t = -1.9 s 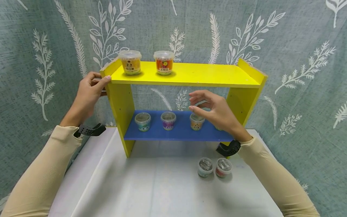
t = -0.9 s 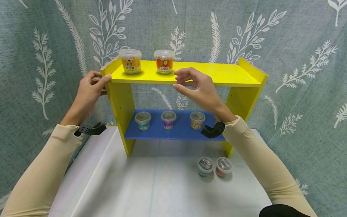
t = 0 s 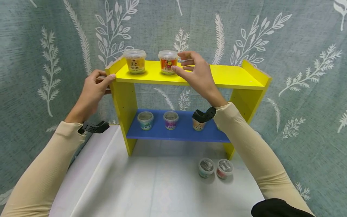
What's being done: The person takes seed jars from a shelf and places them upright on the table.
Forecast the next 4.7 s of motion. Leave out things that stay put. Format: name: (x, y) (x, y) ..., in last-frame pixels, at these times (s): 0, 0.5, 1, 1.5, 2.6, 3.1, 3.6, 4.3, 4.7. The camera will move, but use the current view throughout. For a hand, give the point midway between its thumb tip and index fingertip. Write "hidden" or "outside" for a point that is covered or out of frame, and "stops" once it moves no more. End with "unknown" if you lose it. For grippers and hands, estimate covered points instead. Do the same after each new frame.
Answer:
seed jar with red label: (168, 62) (168, 62) (169, 62) (168, 63) (170, 63) (174, 62) (179, 64) (184, 70) (186, 71)
right hand: (171, 63) (169, 57) (166, 53) (165, 53) (166, 55) (171, 54) (177, 57) (182, 62) (183, 65)

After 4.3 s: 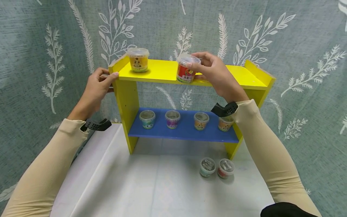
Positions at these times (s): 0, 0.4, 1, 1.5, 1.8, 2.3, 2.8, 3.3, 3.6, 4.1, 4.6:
seed jar with red label: (187, 69) (189, 70) (192, 77) (192, 86) (190, 91) (189, 100) (189, 109) (188, 117) (188, 121) (190, 129) (190, 137)
right hand: (185, 61) (186, 64) (189, 71) (190, 79) (189, 85) (186, 95) (187, 104) (184, 112) (184, 117) (185, 126) (186, 133)

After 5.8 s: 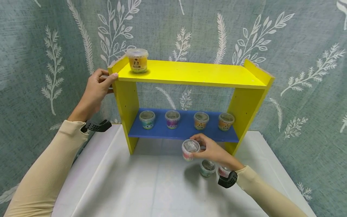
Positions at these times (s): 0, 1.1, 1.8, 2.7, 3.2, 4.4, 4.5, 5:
seed jar with red label: (190, 149) (191, 156) (190, 160) (188, 163) stops
right hand: (186, 147) (185, 152) (184, 157) (182, 161) (182, 158) (187, 129) (187, 125) (181, 110)

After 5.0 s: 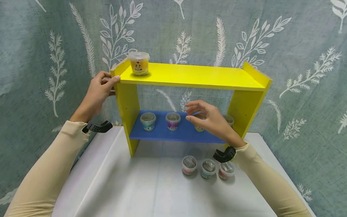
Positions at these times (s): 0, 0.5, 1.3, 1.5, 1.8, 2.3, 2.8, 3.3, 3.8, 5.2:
seed jar with yellow label: (139, 63) (139, 63) (139, 63) (139, 63) (139, 63) (139, 63) (139, 63) (138, 63) (139, 65) (149, 70)
right hand: (182, 112) (173, 92) (154, 71) (152, 68) (150, 63) (143, 58) (139, 58) (135, 56) (134, 56) (145, 64)

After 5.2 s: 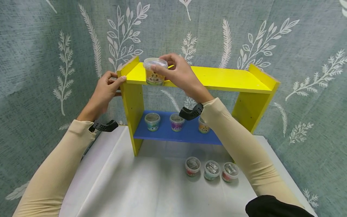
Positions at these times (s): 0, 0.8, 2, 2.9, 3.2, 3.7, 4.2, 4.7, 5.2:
seed jar with yellow label: (156, 71) (159, 83) (166, 105) (171, 116) (173, 119) (174, 123) (176, 129) (178, 135) (179, 140)
right hand: (152, 65) (156, 77) (163, 99) (168, 110) (169, 113) (171, 119) (172, 125) (174, 131) (175, 136)

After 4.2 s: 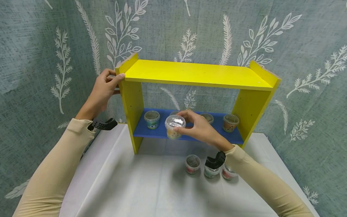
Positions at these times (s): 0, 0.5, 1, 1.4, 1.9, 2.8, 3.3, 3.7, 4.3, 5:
seed jar with yellow label: (175, 127) (177, 133) (178, 138) (177, 144) (176, 148) (174, 154) (175, 155) (175, 156) (174, 160) (175, 162)
right hand: (172, 123) (173, 129) (174, 134) (173, 140) (172, 144) (170, 151) (171, 152) (170, 154) (169, 157) (171, 159)

